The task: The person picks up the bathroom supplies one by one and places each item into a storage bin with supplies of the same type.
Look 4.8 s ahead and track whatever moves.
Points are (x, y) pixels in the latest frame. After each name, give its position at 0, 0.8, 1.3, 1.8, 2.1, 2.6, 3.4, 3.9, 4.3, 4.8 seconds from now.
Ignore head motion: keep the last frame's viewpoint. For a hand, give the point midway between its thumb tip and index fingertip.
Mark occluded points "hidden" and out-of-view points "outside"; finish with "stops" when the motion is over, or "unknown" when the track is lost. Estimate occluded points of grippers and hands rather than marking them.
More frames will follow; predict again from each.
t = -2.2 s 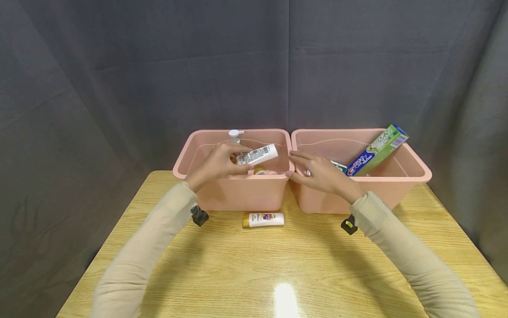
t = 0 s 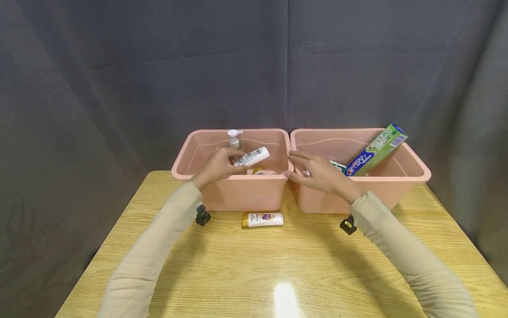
small white shampoo bottle with gold cap: (250, 158) (253, 172) stops

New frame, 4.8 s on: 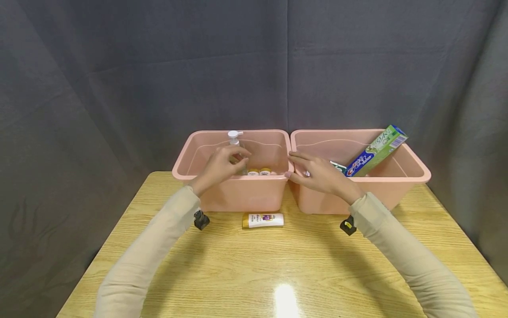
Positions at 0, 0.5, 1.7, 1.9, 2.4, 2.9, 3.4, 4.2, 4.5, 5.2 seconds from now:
left hand: (251, 158) (253, 159) (256, 167) (257, 169) (258, 173) (258, 175) (257, 178) (256, 186) (257, 190) (257, 197)

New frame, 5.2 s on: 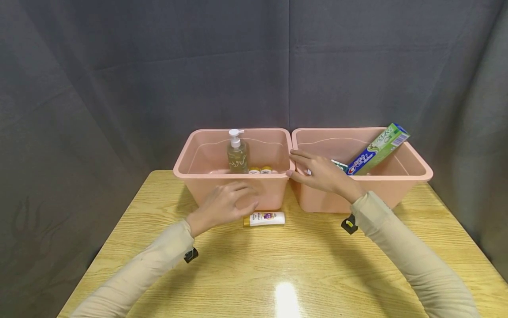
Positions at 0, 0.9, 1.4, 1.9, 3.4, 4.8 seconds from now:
left hand: (258, 196) (260, 205) (261, 211) (261, 212) (260, 220) (259, 217)

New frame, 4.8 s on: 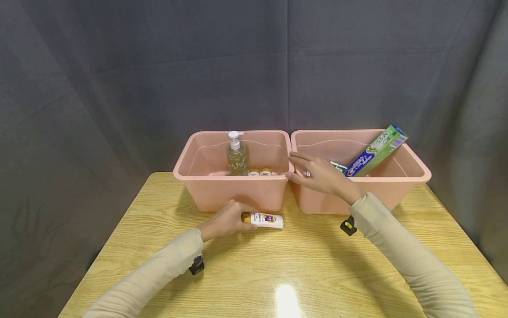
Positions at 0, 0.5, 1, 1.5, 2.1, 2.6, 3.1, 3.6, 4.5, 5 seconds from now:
small white shampoo bottle with gold cap: (263, 220) (265, 217) (265, 213) (263, 211) (262, 209) (261, 205) (258, 199) (258, 194) (258, 180) (255, 168)
left hand: (258, 219) (259, 215) (258, 211) (256, 209) (255, 206) (253, 202) (250, 197) (249, 193) (248, 179) (245, 168)

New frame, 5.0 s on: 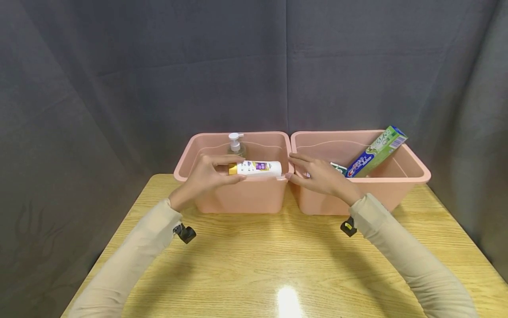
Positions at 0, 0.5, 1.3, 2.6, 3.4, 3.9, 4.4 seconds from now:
small white shampoo bottle with gold cap: (256, 169) (254, 161) (255, 157) (256, 164) hidden hidden hidden
left hand: (246, 170) (245, 162) (246, 159) (248, 164) (247, 158) stops

